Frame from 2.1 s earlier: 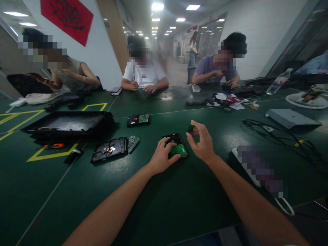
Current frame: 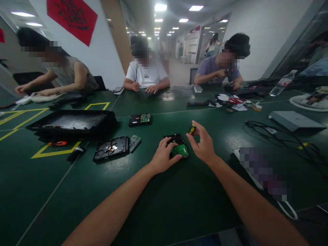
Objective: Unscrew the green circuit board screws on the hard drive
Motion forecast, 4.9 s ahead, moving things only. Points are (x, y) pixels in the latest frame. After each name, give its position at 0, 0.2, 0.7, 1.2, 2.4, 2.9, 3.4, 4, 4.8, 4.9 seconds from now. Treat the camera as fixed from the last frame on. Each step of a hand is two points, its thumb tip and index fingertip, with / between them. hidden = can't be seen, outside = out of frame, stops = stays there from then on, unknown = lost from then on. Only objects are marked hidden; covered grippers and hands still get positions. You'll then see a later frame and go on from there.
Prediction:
right hand: (190, 135)/(193, 121) (191, 134)/(194, 120) (191, 134)/(194, 121) (191, 134)/(194, 122) (191, 134)/(195, 120) (192, 132)/(194, 120) (194, 131)/(194, 121) (195, 129)/(189, 130) (198, 125)/(188, 130) (199, 124)/(188, 131)

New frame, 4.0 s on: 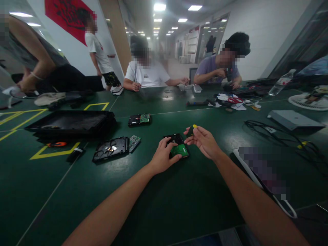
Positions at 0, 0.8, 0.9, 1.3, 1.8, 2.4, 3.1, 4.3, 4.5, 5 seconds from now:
right hand: (194, 128)/(189, 129) (197, 125)/(187, 129) (199, 124)/(187, 130) (198, 123)/(189, 131) (201, 121)/(188, 130) (197, 126)/(189, 129) stops

